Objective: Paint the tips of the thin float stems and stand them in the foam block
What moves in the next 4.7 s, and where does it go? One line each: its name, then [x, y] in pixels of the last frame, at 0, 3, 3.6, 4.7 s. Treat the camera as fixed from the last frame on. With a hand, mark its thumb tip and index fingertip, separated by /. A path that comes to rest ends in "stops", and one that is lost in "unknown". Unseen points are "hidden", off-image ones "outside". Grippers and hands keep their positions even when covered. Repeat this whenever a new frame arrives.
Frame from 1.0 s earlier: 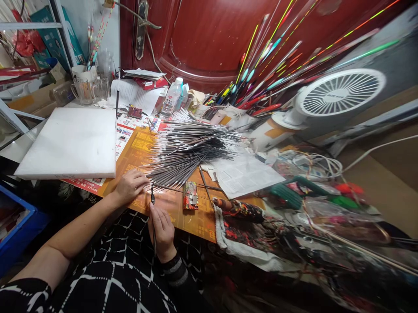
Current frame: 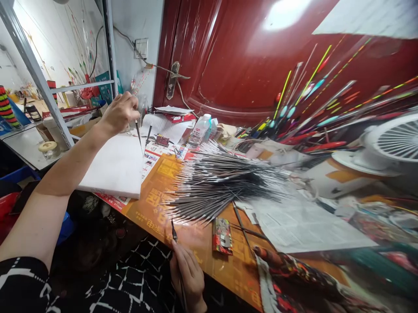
thin black paintbrush: [180, 265] [212, 263] [217, 269] [217, 266]
left hand: [138, 113]/[139, 111] [134, 221]/[133, 223] [144, 121]/[142, 127] [143, 153]/[141, 154]
right hand: [175, 253]/[174, 245] [205, 262]/[204, 249] [207, 262]/[206, 249] [210, 260]/[207, 249]

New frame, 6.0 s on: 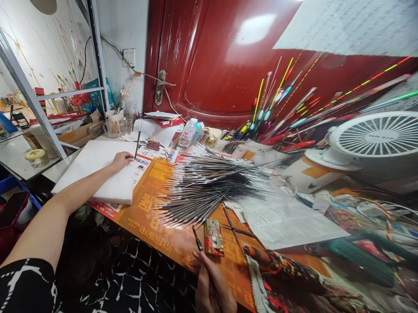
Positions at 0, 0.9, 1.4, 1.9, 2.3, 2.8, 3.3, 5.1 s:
thin black float stem with white tip: [137, 144] [138, 143] [139, 142] [137, 145] [133, 145] [135, 142] [137, 139] [135, 135]
left hand: [134, 160]/[134, 159] [137, 123]/[140, 122] [139, 109]/[145, 109] [134, 163]/[134, 163] [131, 155]/[130, 155] unknown

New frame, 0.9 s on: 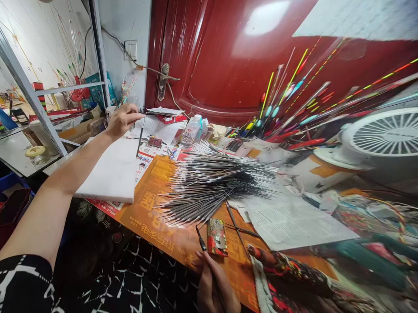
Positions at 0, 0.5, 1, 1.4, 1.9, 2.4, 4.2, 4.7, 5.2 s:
thin black float stem with white tip: [140, 140] [140, 139] [138, 142] [134, 143] [136, 140] [139, 136] [136, 132] [138, 137] [134, 136]
left hand: [139, 119]/[141, 119] [140, 105]/[147, 105] [135, 161]/[135, 161] [132, 152]/[131, 153] unknown

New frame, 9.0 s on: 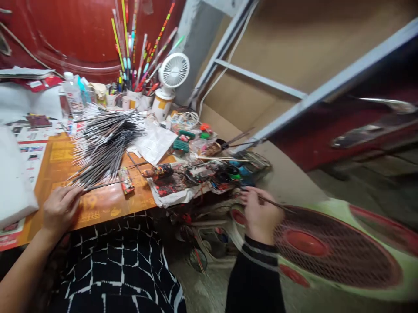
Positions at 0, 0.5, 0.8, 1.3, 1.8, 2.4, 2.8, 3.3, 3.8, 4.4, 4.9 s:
thin black paintbrush: [266, 199] [207, 227] [177, 233] [138, 233] [99, 236] [96, 235] [96, 234] [96, 235] [129, 232] [128, 225] [128, 223]
thin black float stem with white tip: [103, 185] [97, 188] [98, 188] [100, 190] [100, 193] [99, 194] [99, 194] [99, 193] stops
left hand: [79, 194]/[82, 189] [71, 198]/[75, 194] [72, 197]/[79, 192] [76, 198]/[82, 193] [78, 200]/[83, 197] [79, 201]/[83, 198] [80, 201]/[84, 199] [80, 201]/[83, 198] [77, 199]/[81, 197] stops
right hand: [250, 189]/[245, 188] [198, 213]/[194, 204] [167, 216]/[163, 208] [132, 223]/[126, 216] [99, 231]/[88, 225] [97, 230]/[85, 223] [96, 230]/[85, 223] [96, 230]/[84, 223] [123, 218]/[117, 213] [125, 215]/[120, 206] [125, 214]/[121, 204]

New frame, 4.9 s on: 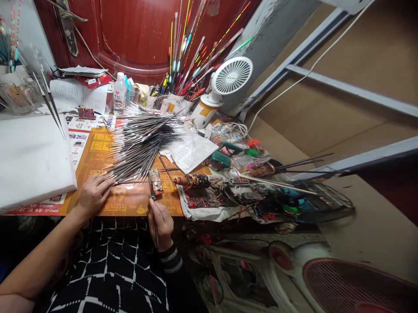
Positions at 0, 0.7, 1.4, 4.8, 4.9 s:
thin black paintbrush: [155, 222] [157, 223] [154, 210] outside outside
thin black float stem with white tip: [132, 183] [133, 182] [31, 118] hidden hidden
small clear bottle with red cap: hidden hidden hidden [198, 233] [317, 203]
left hand: [112, 185]/[115, 183] [111, 184]/[116, 183] [9, 83]/[11, 82] [217, 238]/[229, 220] [297, 216]/[286, 195]
right hand: [152, 212]/[152, 201] [153, 212]/[153, 202] [153, 217]/[151, 210] outside/[306, 300] unknown

